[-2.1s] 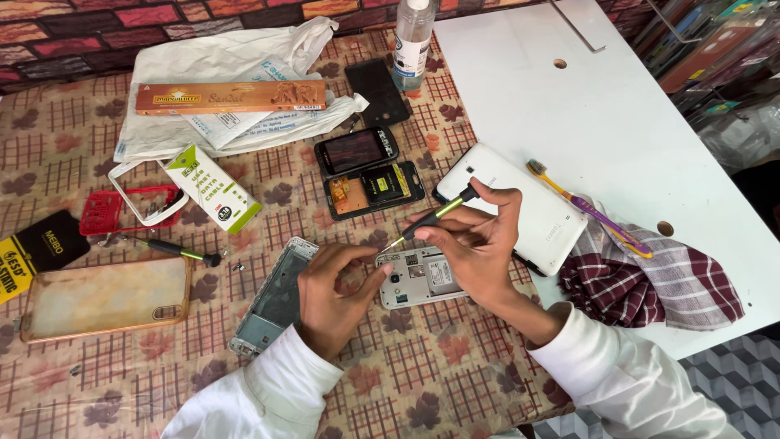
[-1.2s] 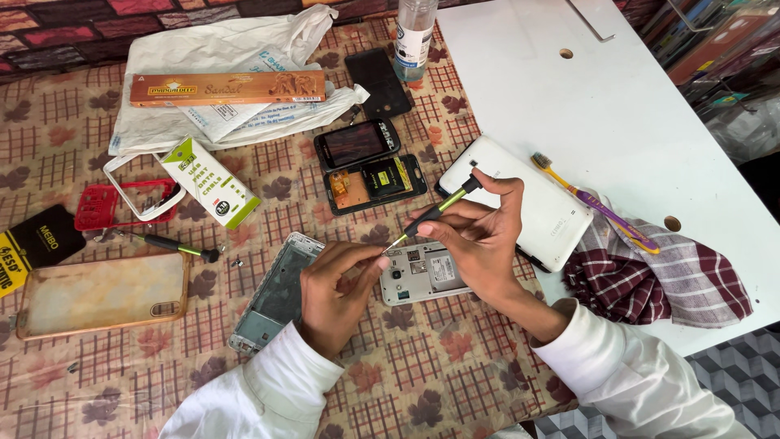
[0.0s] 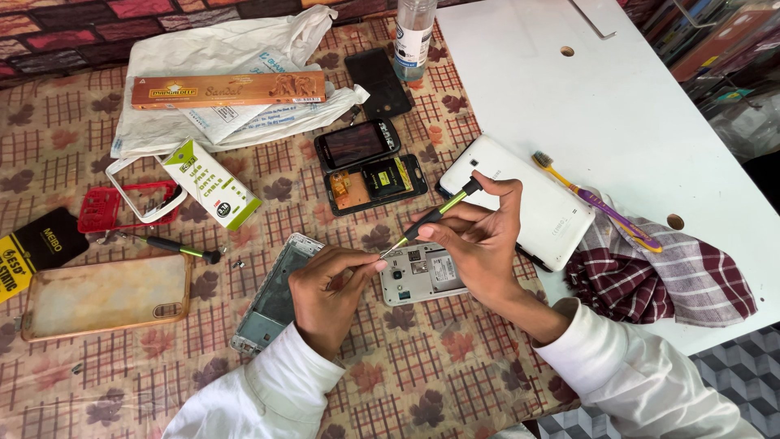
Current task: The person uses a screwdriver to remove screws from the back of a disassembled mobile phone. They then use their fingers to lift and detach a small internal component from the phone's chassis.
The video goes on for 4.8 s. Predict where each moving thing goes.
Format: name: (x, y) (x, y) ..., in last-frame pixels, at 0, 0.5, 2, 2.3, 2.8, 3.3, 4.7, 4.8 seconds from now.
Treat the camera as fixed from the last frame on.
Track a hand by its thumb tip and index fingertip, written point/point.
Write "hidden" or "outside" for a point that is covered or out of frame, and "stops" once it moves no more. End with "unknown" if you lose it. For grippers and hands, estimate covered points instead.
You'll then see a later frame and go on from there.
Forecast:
black and green precision screwdriver: (434, 215) (434, 216) (455, 197) (489, 202) (472, 221) (462, 225) (443, 236) (442, 237)
left hand: (378, 263)/(373, 253) (377, 263)/(372, 253) (395, 273)/(383, 245) (411, 308)/(399, 241) (416, 307)/(401, 238) stops
right hand: (426, 224)/(472, 182) (427, 226)/(474, 183) (450, 204)/(500, 158) (479, 216)/(526, 171) (464, 232)/(502, 194) (458, 234)/(489, 200) (436, 252)/(452, 226) (426, 247)/(444, 205)

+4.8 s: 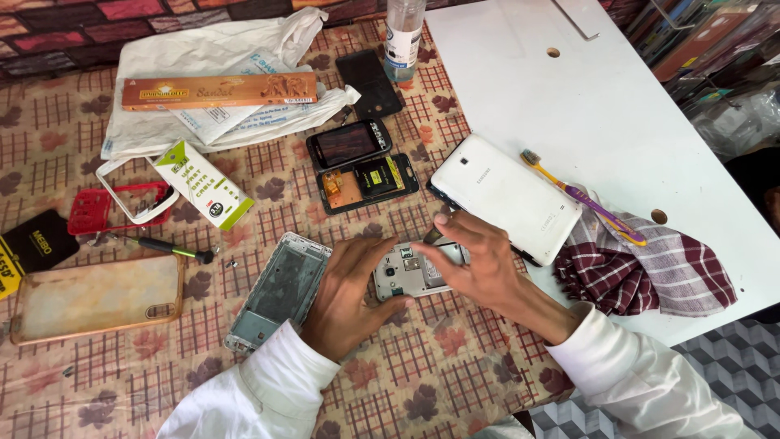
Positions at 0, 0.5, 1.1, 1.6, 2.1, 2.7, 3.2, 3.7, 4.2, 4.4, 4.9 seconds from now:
right hand: (418, 244)/(435, 202) (428, 247)/(447, 210) (411, 248)/(431, 215) (413, 246)/(433, 216) (418, 241)/(434, 202) (427, 248)/(437, 212) (425, 240)/(446, 203) (427, 244)/(455, 208) (429, 244)/(449, 211) (427, 250)/(446, 213) (425, 237)/(453, 199)

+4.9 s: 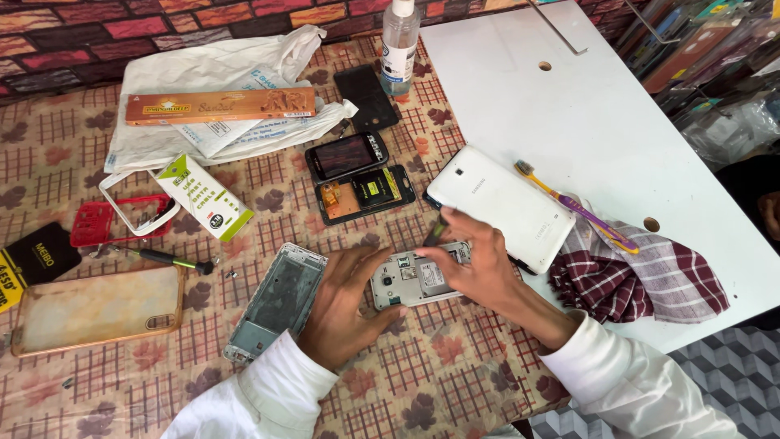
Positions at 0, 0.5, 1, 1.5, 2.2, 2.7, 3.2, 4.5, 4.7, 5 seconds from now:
black and green precision screwdriver: (433, 237) (429, 236) (448, 223) (415, 225) (367, 229) (412, 219) (417, 227) stops
left hand: (401, 313)/(387, 248) (404, 312)/(390, 246) (353, 262)/(349, 242) (321, 258)/(333, 243) (317, 255)/(332, 242) (360, 279)/(353, 248) (383, 284)/(376, 270) (381, 280)/(376, 272) stops
right hand: (421, 243)/(447, 206) (420, 249)/(446, 212) (433, 242)/(475, 190) (405, 242)/(422, 188) (365, 242)/(373, 193) (403, 233)/(443, 175) (406, 242)/(448, 184) (406, 244)/(446, 185) (406, 245)/(447, 188) (410, 241)/(456, 190)

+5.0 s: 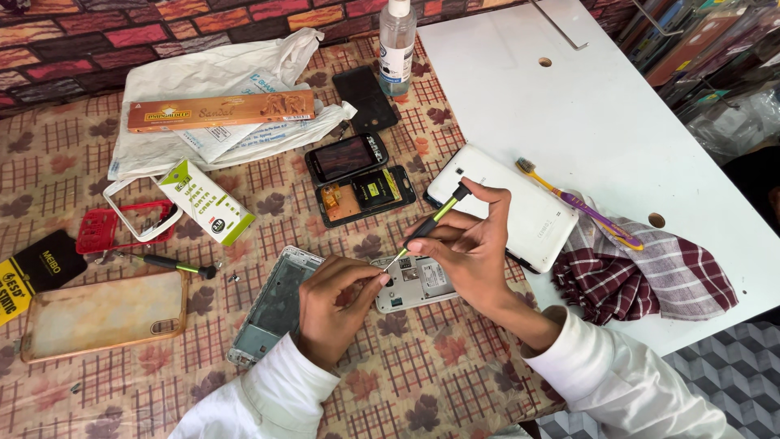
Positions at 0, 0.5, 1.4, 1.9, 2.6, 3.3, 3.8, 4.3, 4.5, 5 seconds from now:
black and green precision screwdriver: (428, 226) (425, 228) (424, 234) (423, 233) (496, 237) (508, 249) (509, 254) (492, 268) (483, 277) (486, 269)
left hand: (384, 279)/(380, 270) (385, 279)/(381, 270) (386, 280)/(382, 277) (385, 281)/(382, 271) (412, 321)/(399, 258) (402, 315)/(388, 259) stops
right hand: (415, 239)/(461, 187) (413, 242)/(459, 189) (412, 250)/(456, 196) (410, 247)/(454, 192) (481, 253)/(532, 202) (495, 269)/(537, 222) (499, 271)/(542, 223) (486, 288)/(510, 256) (465, 302)/(499, 268) (484, 285)/(505, 257)

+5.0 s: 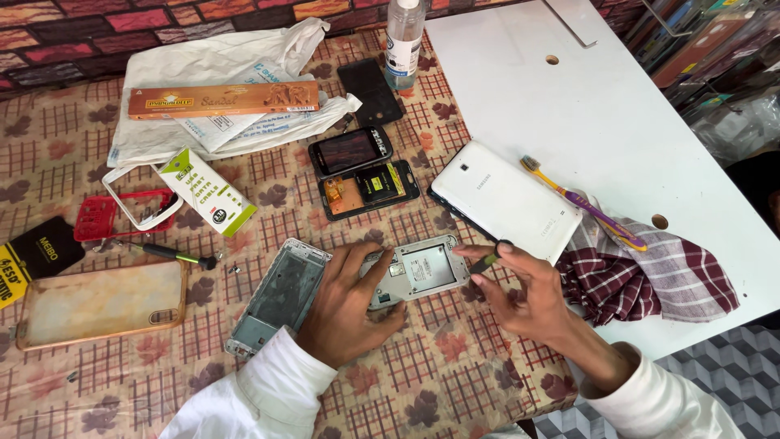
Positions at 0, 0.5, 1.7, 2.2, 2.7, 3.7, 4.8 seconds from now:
left hand: (399, 307)/(388, 253) (350, 274)/(340, 225) (315, 255)/(323, 233) (321, 255)/(327, 232) (325, 254)/(330, 232) (325, 298)/(321, 230) (324, 273)/(327, 267)
right hand: (481, 279)/(504, 250) (468, 281)/(495, 249) (455, 285)/(486, 259) (466, 276)/(498, 248) (462, 279)/(496, 246) (468, 280)/(496, 246) (468, 275)/(501, 239)

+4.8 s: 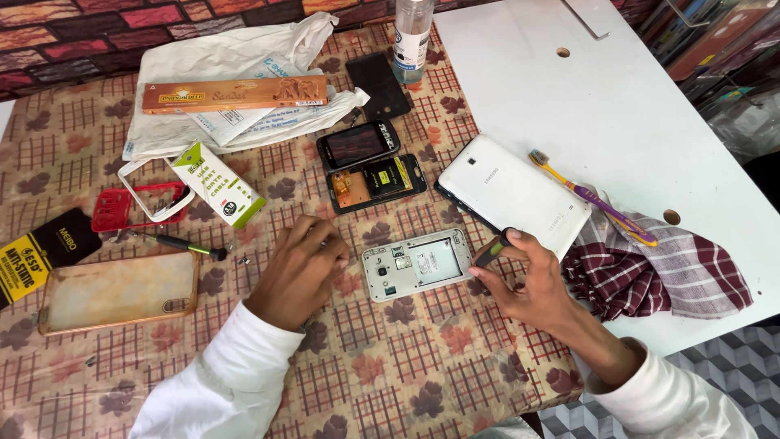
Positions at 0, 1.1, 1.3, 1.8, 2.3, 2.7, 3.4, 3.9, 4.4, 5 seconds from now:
black and green precision screwdriver: (490, 252) (509, 244) (510, 242) (503, 244) (484, 244) (368, 227) (364, 224) (435, 217) (420, 232) (425, 228)
left hand: (335, 266)/(338, 260) (326, 248)/(337, 233) (331, 247)/(338, 236) (352, 252)/(348, 238) (319, 261)/(343, 237) (310, 259)/(334, 234) (314, 259)/(333, 236) (389, 285)/(381, 252) (393, 303)/(389, 276) (391, 296)/(389, 278)
right hand: (479, 269)/(512, 233) (489, 259)/(543, 226) (489, 259)/(542, 221) (487, 264)/(532, 223) (467, 269)/(504, 213) (359, 248)/(375, 194) (357, 239)/(377, 191) (424, 227)/(468, 176) (412, 242)/(450, 186) (417, 238)/(457, 186)

